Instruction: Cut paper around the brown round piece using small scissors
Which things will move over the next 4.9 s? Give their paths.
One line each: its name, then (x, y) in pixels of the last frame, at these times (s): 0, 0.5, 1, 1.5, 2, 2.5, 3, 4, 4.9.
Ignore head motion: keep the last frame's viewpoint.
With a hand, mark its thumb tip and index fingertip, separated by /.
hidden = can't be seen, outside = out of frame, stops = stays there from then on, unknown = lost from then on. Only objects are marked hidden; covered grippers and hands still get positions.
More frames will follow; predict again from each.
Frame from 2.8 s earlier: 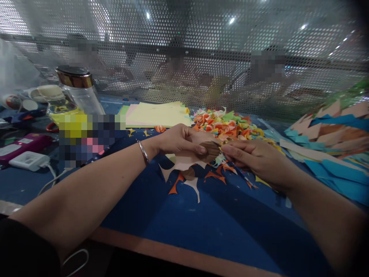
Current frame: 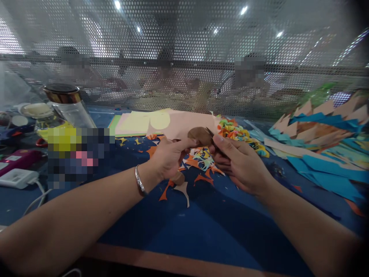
pale pink paper sheet: (184, 125) (187, 126) (187, 126) (189, 123) (190, 122) (189, 123) (190, 123) (185, 124) (190, 116)
larger brown round piece: (200, 137) (203, 138) (203, 139) (201, 138) (199, 140) (197, 142) (197, 143) (191, 141) (190, 138)
left hand: (200, 141)/(193, 142) (207, 142)/(197, 141) (209, 143)/(201, 139) (206, 142)/(198, 137) (206, 143)/(196, 145) (201, 144)/(187, 151) (201, 145)/(187, 152) (192, 144)/(184, 148) (199, 137)/(195, 136)
right hand: (214, 135)/(212, 154) (218, 134)/(215, 155) (219, 134)/(217, 155) (214, 136)/(219, 156) (212, 139)/(219, 158) (211, 142)/(218, 158) (210, 143)/(219, 158) (200, 150)/(206, 155) (210, 138)/(207, 154)

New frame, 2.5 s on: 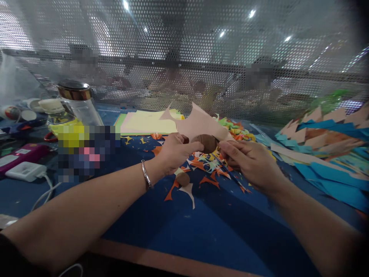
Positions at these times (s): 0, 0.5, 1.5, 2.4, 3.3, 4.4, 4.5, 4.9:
pale pink paper sheet: (198, 124) (199, 124) (193, 124) (198, 117) (200, 115) (212, 120) (213, 120) (219, 122)
larger brown round piece: (205, 144) (205, 145) (198, 142) (198, 139) (199, 138) (206, 145) stops
left hand: (209, 146)/(195, 152) (209, 146)/(194, 153) (199, 145)/(191, 149) (208, 138)/(203, 137) (209, 139)/(204, 137) (212, 147)/(209, 147) stops
right hand: (219, 144)/(225, 161) (218, 145)/(226, 161) (208, 152)/(213, 157) (219, 140)/(214, 156) (219, 140)/(219, 159) stops

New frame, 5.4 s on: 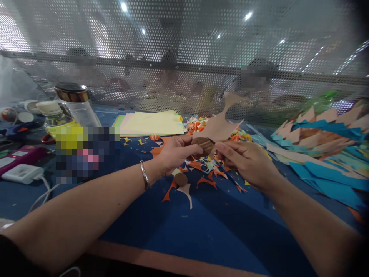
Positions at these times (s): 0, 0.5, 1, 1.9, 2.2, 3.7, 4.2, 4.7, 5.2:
pale pink paper sheet: (219, 126) (223, 132) (224, 137) (224, 138) (223, 140) (220, 147) (209, 160) (200, 171) (200, 166)
larger brown round piece: (202, 146) (200, 147) (199, 149) (200, 150) (198, 150) (197, 152) (196, 153) (193, 178) (193, 178)
left hand: (205, 151)/(204, 150) (203, 152)/(205, 150) (200, 156)/(206, 155) (201, 156)/(201, 156) (200, 155)/(204, 155) (197, 160)/(200, 161) (196, 161)/(198, 160) (194, 160)/(193, 160) (194, 164)/(190, 163)
right hand: (214, 145)/(218, 161) (213, 146)/(223, 164) (210, 148)/(223, 166) (210, 148)/(222, 166) (210, 149)/(220, 166) (209, 153)/(222, 167) (211, 148)/(224, 164) (213, 145)/(221, 160) (207, 149)/(222, 162)

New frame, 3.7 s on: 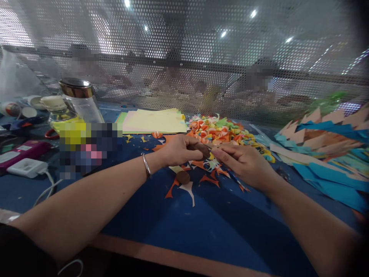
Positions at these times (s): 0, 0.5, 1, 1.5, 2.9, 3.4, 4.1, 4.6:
small dark scissors: hidden hidden hidden hidden (226, 144) (220, 154) (224, 139) (230, 136)
pale pink paper sheet: (224, 145) (211, 159) (202, 169) (202, 165) (213, 143) (208, 165) (213, 174) (213, 174)
larger brown round piece: (199, 151) (199, 152) (191, 167) stops
orange paper sheet: (163, 144) (163, 144) (163, 144) (163, 144) (163, 144) (176, 142) (197, 140) (202, 140)
left hand: (200, 158)/(202, 159) (199, 159)/(201, 158) (196, 159)/(195, 159) (196, 163)/(192, 161) (179, 132)/(179, 130) (177, 147)/(173, 133) (207, 140)/(195, 123) (203, 145)/(197, 142)
right hand: (212, 151)/(225, 166) (215, 146)/(227, 163) (217, 143)/(224, 159) (211, 147)/(225, 161) (215, 148)/(219, 155) (212, 157)/(228, 165) (213, 142)/(218, 149) (215, 141)/(220, 147)

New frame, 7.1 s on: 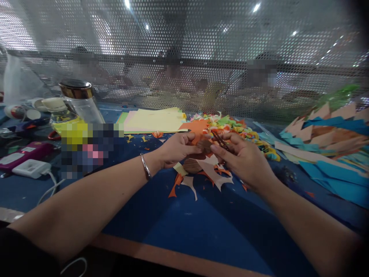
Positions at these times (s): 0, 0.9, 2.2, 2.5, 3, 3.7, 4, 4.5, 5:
small dark scissors: (221, 142) (223, 140) (227, 137) (229, 138) (228, 139) (225, 141) (223, 141) (221, 141) (227, 131)
smaller brown round piece: (204, 146) (206, 148) (211, 146) (211, 147) (211, 148) (209, 150) (208, 151) (208, 152) (203, 138)
orange paper sheet: (196, 129) (200, 131) (201, 132) (203, 132) (200, 135) (201, 135) (200, 134) (199, 134) (187, 127)
left hand: (207, 152)/(206, 147) (204, 153)/(205, 147) (213, 154)/(194, 148) (206, 150)/(199, 144) (206, 150)/(201, 143) (211, 145)/(205, 143) (213, 145)/(193, 143) (214, 150)/(200, 145) (203, 135)/(195, 137)
right hand: (209, 146)/(215, 144) (210, 147)/(217, 153) (213, 146)/(216, 148) (213, 146)/(217, 149) (212, 146)/(218, 151) (210, 149)/(213, 152) (210, 152)/(211, 152) (209, 152)/(211, 153) (227, 132)/(221, 145)

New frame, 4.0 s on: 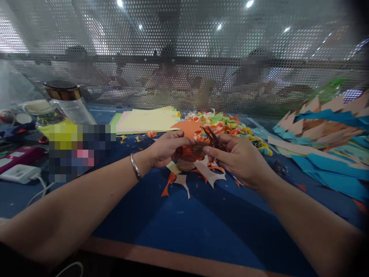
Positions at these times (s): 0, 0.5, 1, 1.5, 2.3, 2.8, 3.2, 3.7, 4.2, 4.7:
small dark scissors: (213, 138) (212, 138) (217, 128) (209, 133) (210, 130) (210, 131) (208, 138) (207, 140) (203, 144) (203, 146)
smaller brown round piece: (199, 149) (199, 150) (194, 136) (198, 134) (201, 135) (200, 135) (198, 141) (197, 141) (190, 144) (190, 145)
orange paper sheet: (191, 132) (190, 132) (178, 126) (174, 124) (170, 127) (173, 122) (178, 119) (179, 126) (177, 121) (176, 130)
left hand: (203, 143)/(185, 142) (205, 147)/(192, 144) (195, 133)/(186, 136) (199, 132)/(184, 140) (204, 132)/(201, 139) (206, 131)/(197, 141) (203, 134)/(196, 133) (202, 135)/(195, 132) (196, 139)/(176, 130) (196, 137)/(176, 133)
right hand: (201, 149)/(203, 150) (200, 150)/(203, 151) (216, 129)/(212, 143) (209, 133)/(210, 150) (210, 131)/(211, 148) (209, 131)/(216, 152) (207, 137)/(210, 152) (209, 138)/(212, 156) (204, 144)/(211, 161) (202, 148)/(203, 162)

